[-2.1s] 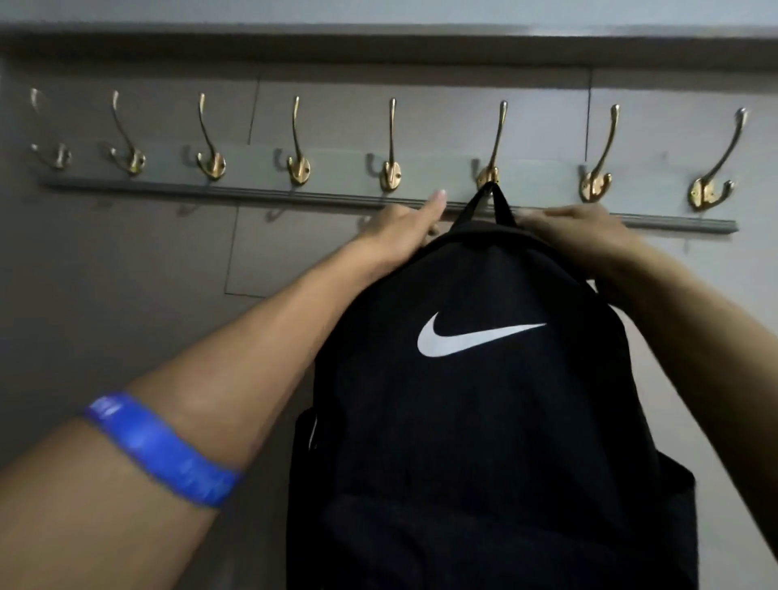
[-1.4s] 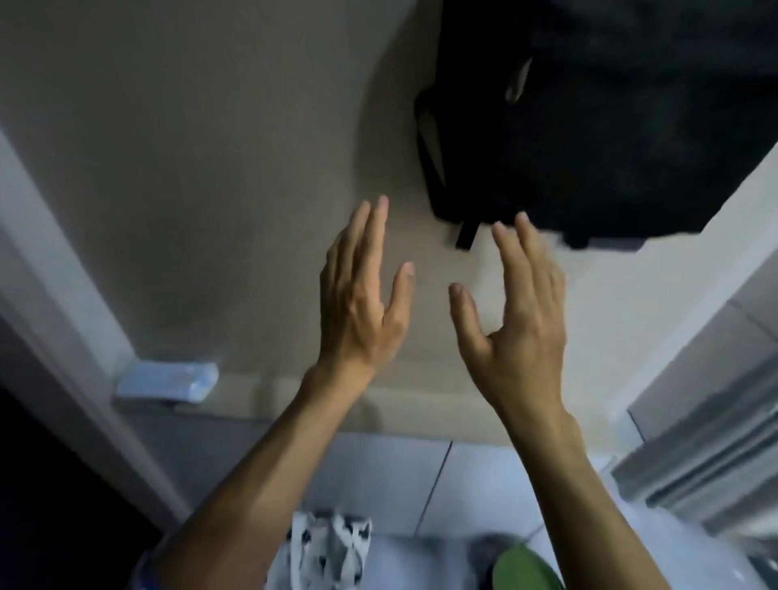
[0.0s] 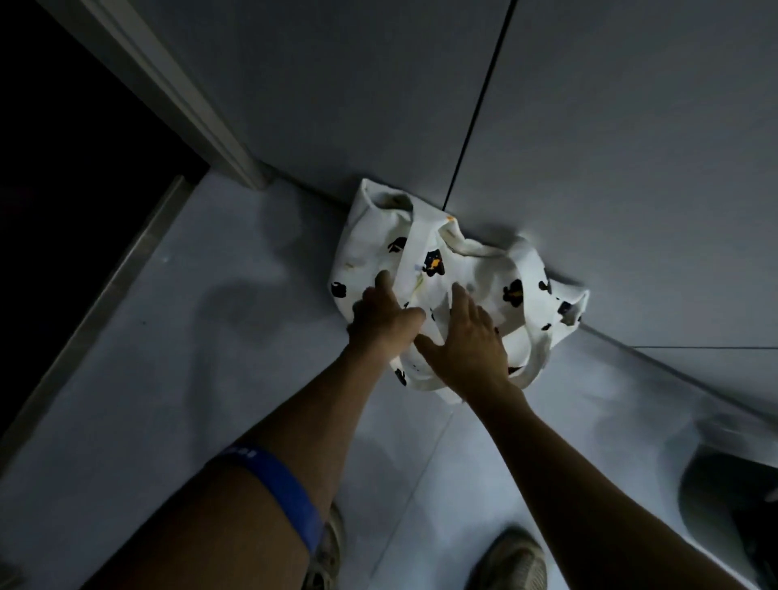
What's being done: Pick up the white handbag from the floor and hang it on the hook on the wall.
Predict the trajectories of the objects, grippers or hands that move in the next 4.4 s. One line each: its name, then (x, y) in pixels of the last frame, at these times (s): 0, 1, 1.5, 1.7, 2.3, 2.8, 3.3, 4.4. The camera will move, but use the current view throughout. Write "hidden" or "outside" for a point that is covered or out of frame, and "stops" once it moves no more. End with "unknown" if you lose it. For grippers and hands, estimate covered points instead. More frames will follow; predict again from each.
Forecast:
white patterned handbag: (452, 286) outside hidden hidden hidden hidden hidden hidden

